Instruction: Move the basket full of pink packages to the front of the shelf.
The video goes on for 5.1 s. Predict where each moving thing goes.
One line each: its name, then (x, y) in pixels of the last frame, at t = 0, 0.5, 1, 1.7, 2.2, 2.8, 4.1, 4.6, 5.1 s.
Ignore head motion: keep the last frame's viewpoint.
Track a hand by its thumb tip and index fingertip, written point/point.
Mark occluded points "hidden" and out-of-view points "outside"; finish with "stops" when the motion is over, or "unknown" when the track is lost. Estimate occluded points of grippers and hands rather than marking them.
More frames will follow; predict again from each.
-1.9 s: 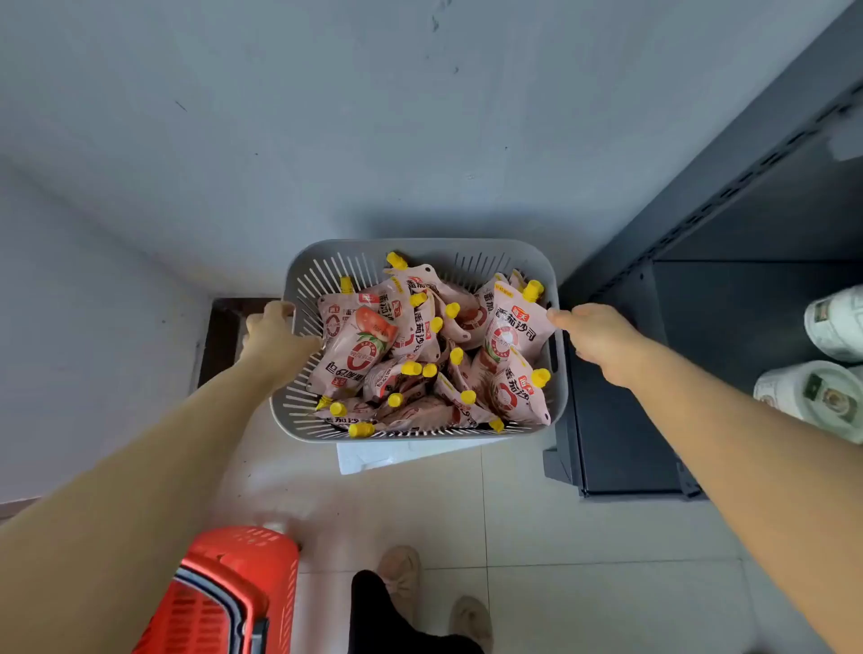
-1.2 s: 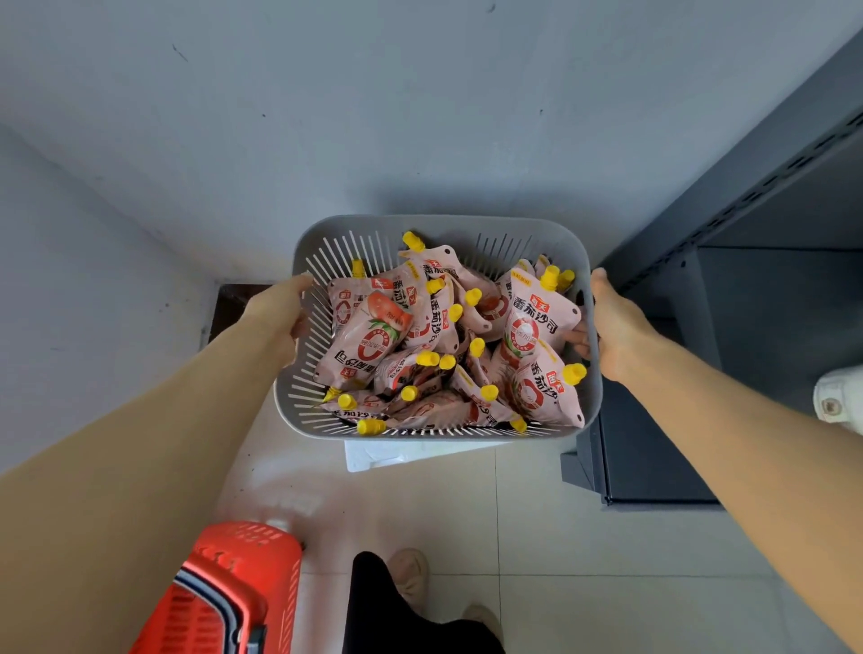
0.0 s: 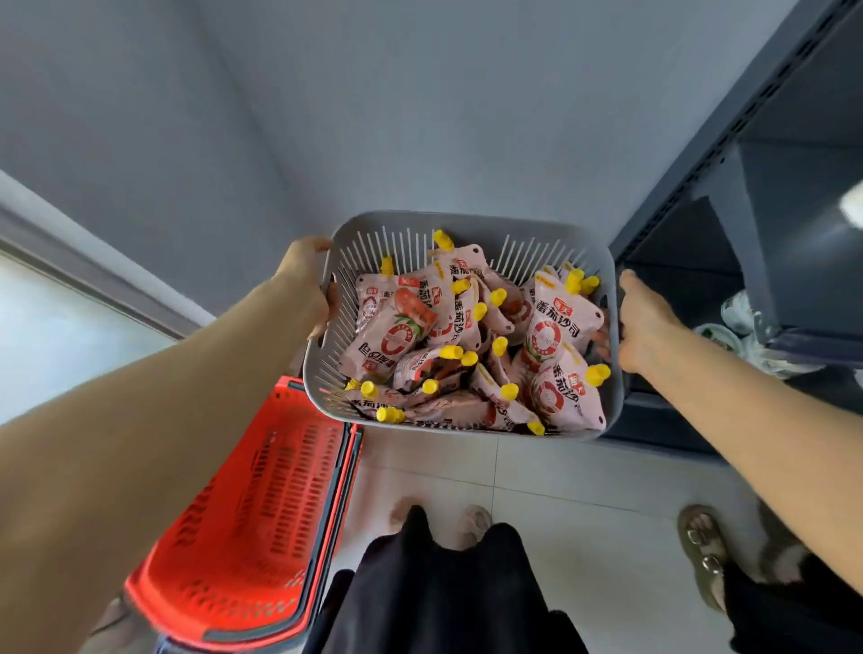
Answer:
gray plastic basket: (464, 325) (426, 519) outside outside outside hidden hidden hidden hidden
left hand: (335, 243)/(347, 272) (268, 379)/(285, 411) outside/(420, 627) outside outside unknown
right hand: (624, 271)/(587, 287) (662, 493)/(618, 493) outside unknown

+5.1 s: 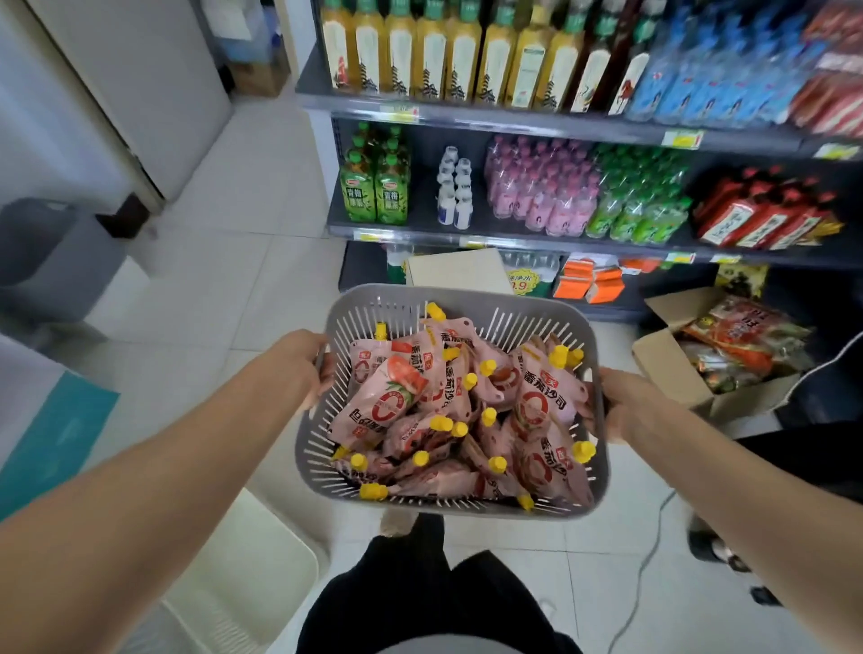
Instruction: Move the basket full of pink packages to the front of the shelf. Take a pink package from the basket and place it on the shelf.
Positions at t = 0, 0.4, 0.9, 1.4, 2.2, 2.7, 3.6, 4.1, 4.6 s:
gray plastic basket: (454, 402) (461, 255) (476, 195) (468, 195) (470, 186) stops
pink ketchup pouch with yellow cap: (379, 405) (379, 405) (379, 405) (379, 405) (379, 405) (423, 239) (427, 247) (424, 228) (437, 193)
pink ketchup pouch with yellow cap: hidden hidden hidden hidden hidden hidden (479, 225) (473, 203) (489, 161)
left hand: (328, 345)/(335, 351) (356, 228)/(366, 223) (388, 193)/(397, 186) (400, 199)/(405, 190) (406, 193)/(410, 197) (413, 224)/(411, 227) (415, 225)/(417, 232) (412, 202)/(412, 198) (424, 174)/(425, 169)
right hand: (598, 377)/(586, 382) (571, 271)/(561, 265) (553, 212)/(548, 203) (534, 213)/(530, 205) (529, 190)/(530, 187) (491, 209)/(491, 216) (489, 219)/(484, 226) (492, 203)/(486, 207) (497, 148)/(497, 148)

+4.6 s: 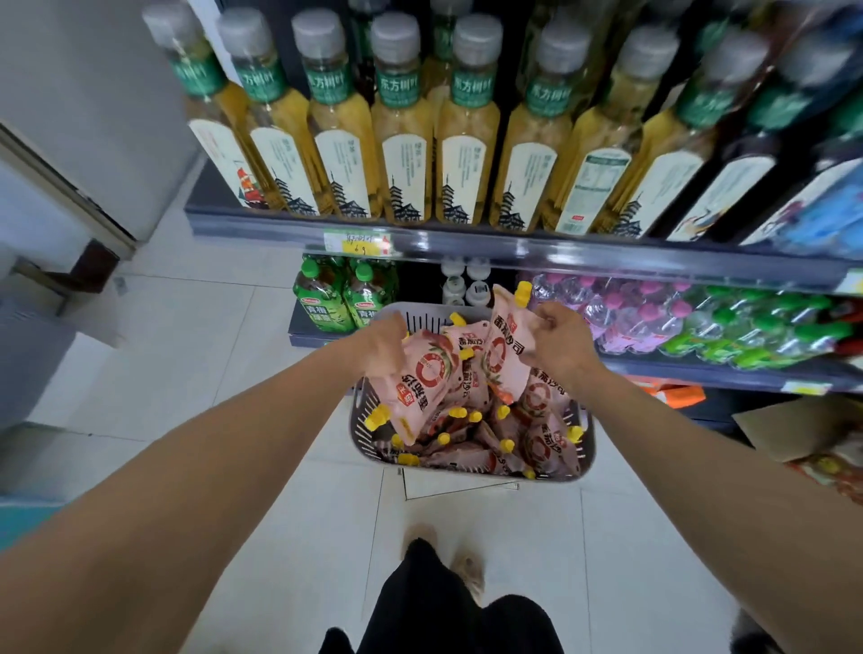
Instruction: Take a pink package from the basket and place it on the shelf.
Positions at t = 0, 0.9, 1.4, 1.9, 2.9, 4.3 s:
pink ketchup pouch with yellow cap: (419, 382) (347, 173) outside outside outside outside
pink ketchup pouch with yellow cap: (507, 347) (602, 39) hidden outside outside outside
left hand: (391, 370)/(398, 346) outside/(347, 19) unknown
right hand: (523, 323)/(523, 322) outside unknown

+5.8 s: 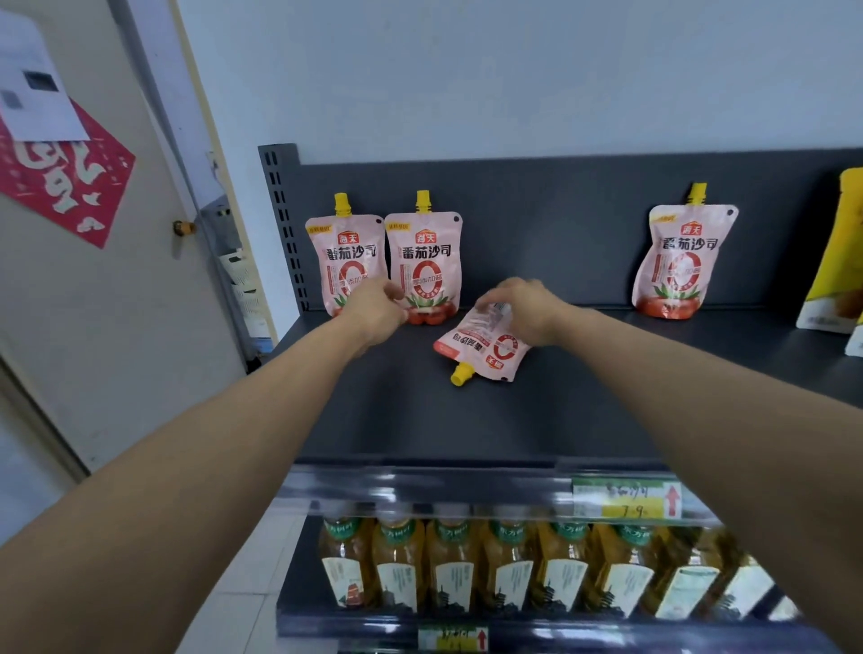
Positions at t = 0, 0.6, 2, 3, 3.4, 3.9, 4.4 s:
pink ketchup pouch with yellow cap: (487, 341) (498, 337) (519, 272) stops
left hand: (402, 314)/(401, 293) (445, 360)/(472, 332) (469, 308)/(467, 294) (484, 327)/(485, 321) (480, 322)/(490, 308) (488, 301)/(484, 307) (480, 295)/(479, 302)
right hand: (517, 315)/(473, 295) (549, 339)/(503, 298) (533, 274)/(528, 265) (534, 275)/(527, 265) (533, 274)/(525, 265) (533, 276)/(532, 272) (532, 283)/(539, 269)

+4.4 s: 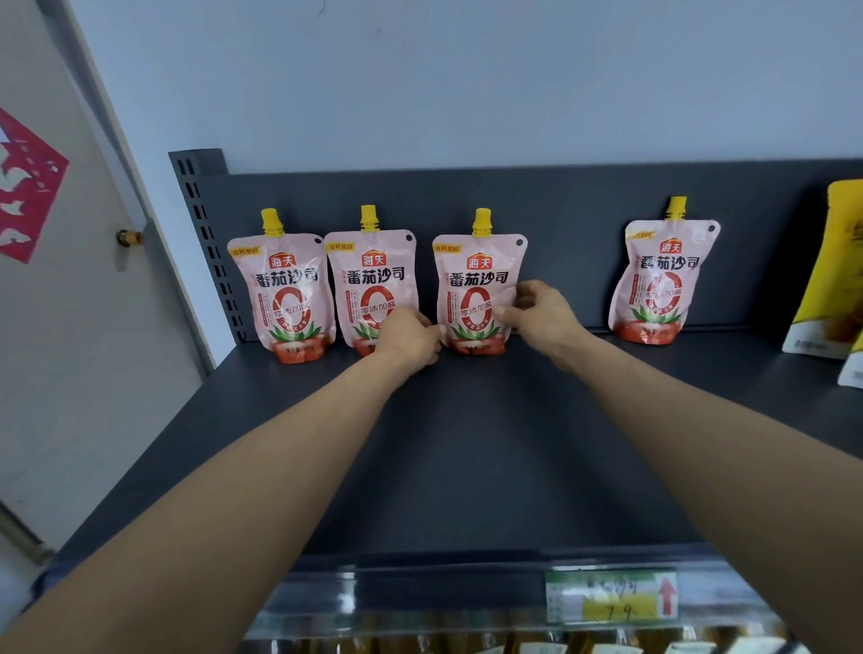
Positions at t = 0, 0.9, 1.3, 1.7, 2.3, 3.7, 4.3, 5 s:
left hand: (439, 325)/(439, 332) (506, 383)/(501, 367) outside outside outside outside outside (268, 596)/(283, 598)
right hand: (497, 309)/(506, 292) (548, 359)/(556, 342) outside/(683, 627) outside outside outside outside (828, 489)/(735, 388)

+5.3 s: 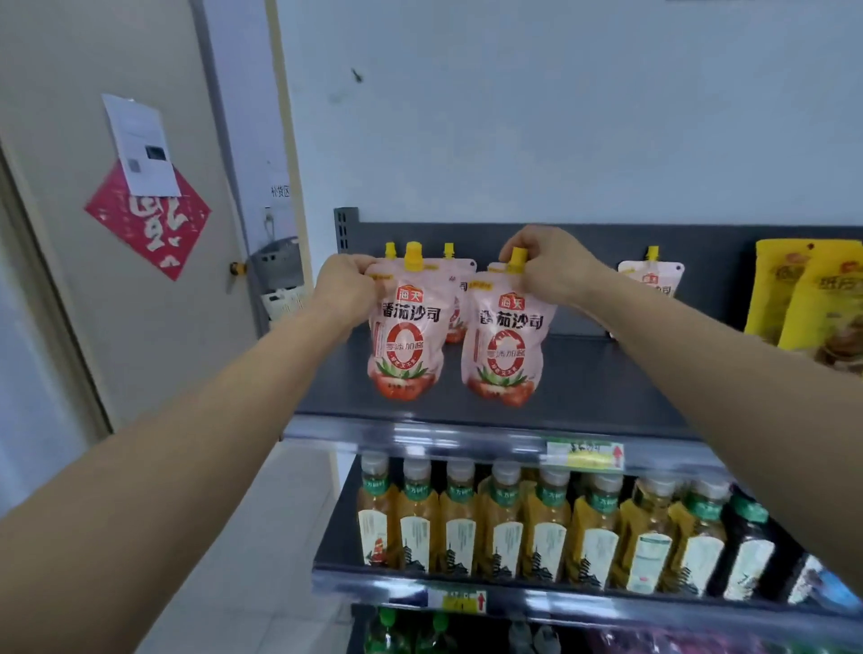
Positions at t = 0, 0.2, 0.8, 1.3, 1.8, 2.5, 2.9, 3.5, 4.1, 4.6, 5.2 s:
pink ketchup pouch with yellow cap: (407, 332) (393, 328) (391, 329) (387, 321) (385, 313) (388, 313) (388, 313) hidden hidden hidden hidden
pink ketchup pouch with yellow cap: (507, 337) (473, 328) (464, 327) (455, 319) (444, 310) (450, 310) (450, 310) hidden hidden hidden hidden
left hand: (392, 282)/(398, 283) (379, 290)/(385, 289) (388, 347)/(390, 327) (384, 346)/(383, 325) (381, 339)/(380, 320) (466, 338)/(461, 325) (634, 607)/(630, 589) outside outside outside outside
right hand: (531, 273)/(500, 261) (492, 282)/(469, 263) (463, 336)/(494, 294) (453, 340)/(469, 319) (449, 329)/(466, 312) (517, 358)/(523, 348) (678, 610)/(671, 601) outside outside outside outside

